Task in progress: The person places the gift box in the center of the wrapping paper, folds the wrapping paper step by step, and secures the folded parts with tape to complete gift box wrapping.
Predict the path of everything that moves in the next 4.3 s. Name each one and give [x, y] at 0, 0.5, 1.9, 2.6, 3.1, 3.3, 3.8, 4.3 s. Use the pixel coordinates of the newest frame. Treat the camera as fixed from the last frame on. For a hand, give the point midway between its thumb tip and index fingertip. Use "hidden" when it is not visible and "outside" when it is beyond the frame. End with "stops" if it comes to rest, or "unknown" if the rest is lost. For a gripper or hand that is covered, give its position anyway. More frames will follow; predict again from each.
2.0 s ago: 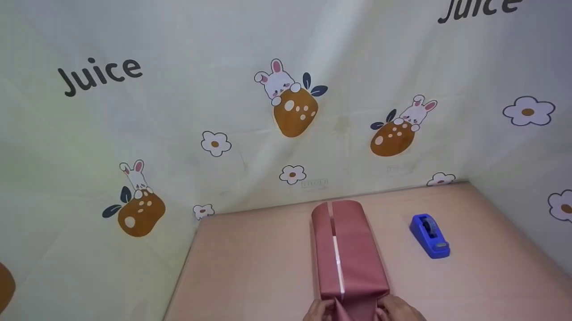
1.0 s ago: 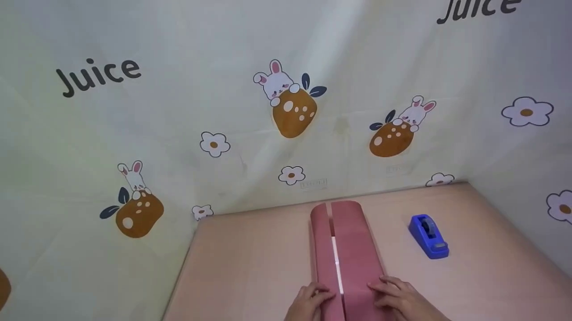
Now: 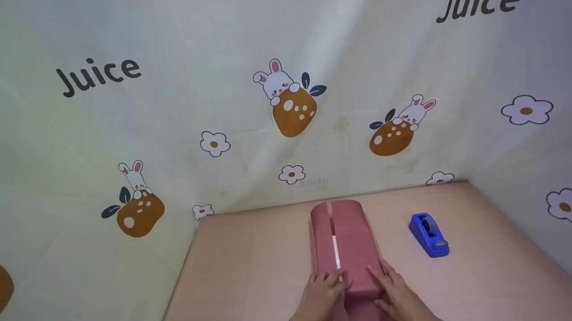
left hand: [342, 289] [346, 296] [333, 295] [328, 310] [328, 301] [329, 298] [337, 311] [335, 312]

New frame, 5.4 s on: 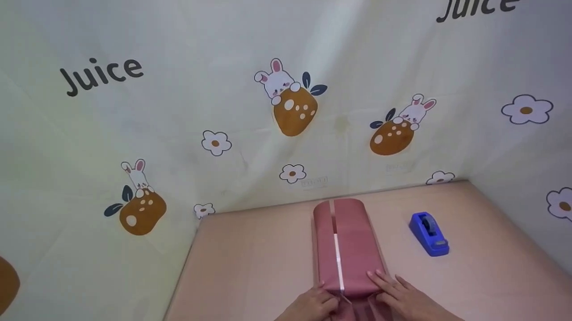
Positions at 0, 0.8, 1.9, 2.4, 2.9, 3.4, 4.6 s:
left hand: [331, 312] [350, 312] [334, 294] [331, 289] [325, 290] [333, 295] [330, 302]
right hand: [373, 317] [360, 314] [364, 287] [369, 284] [370, 285] [366, 291] [366, 290]

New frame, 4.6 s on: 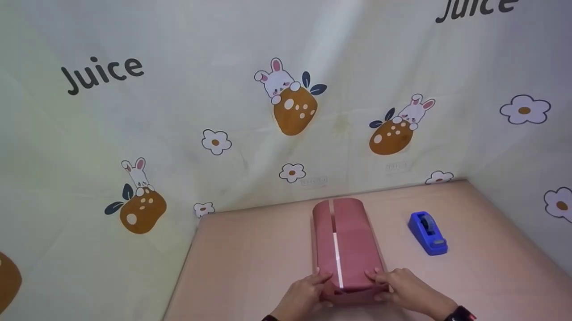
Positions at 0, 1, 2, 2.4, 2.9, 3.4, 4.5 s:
left hand: [329, 301] [324, 283] [361, 305] [357, 296] [349, 287] [344, 281] [346, 282]
right hand: [365, 288] [370, 283] [369, 271] [370, 267] [348, 280] [352, 274] [354, 274]

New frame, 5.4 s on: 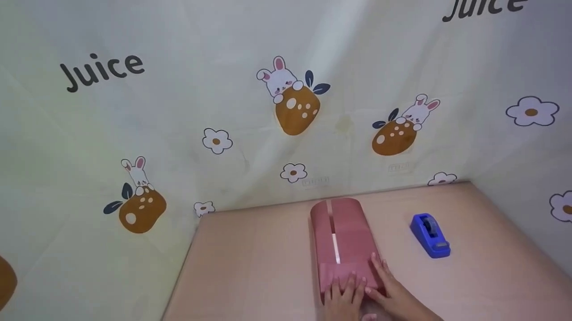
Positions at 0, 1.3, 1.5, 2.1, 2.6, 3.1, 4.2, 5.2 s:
piece of clear tape: hidden hidden hidden [443, 249] [444, 253] [443, 255] [410, 262] [355, 259]
left hand: [367, 298] [370, 299] [369, 299] [369, 299] [368, 299] [369, 299] [369, 300] [354, 294]
right hand: [365, 273] [439, 244] [439, 241] [443, 251] [441, 254] [445, 260] [405, 266] [353, 263]

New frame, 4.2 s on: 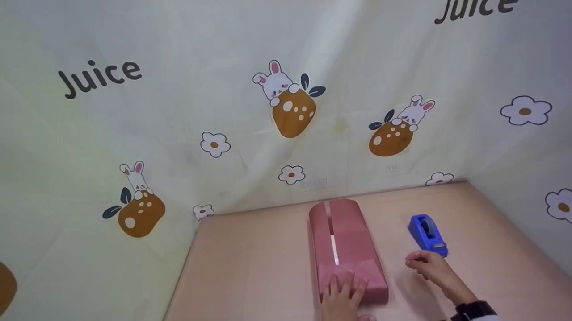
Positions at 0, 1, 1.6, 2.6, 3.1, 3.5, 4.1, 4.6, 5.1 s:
piece of clear tape: [408, 262] [353, 260] [337, 265] [340, 267] [340, 268] [341, 268] hidden hidden hidden
left hand: [368, 300] [353, 295] [347, 290] [347, 294] [347, 292] [348, 290] [349, 288] [332, 278] [321, 277]
right hand: [403, 266] [352, 264] [335, 268] [341, 264] [339, 266] [352, 271] [361, 280] [371, 272] [374, 269]

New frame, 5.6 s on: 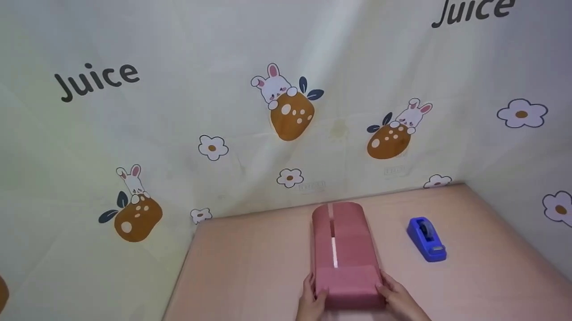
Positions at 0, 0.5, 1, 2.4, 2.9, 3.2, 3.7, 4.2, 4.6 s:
gift box in pink wrapping paper: [345, 257] [347, 260] [341, 266] [354, 272] [355, 272] stops
left hand: [316, 281] [308, 282] [283, 274] [327, 275] [327, 294] [329, 295] [329, 298] [329, 300] [338, 307]

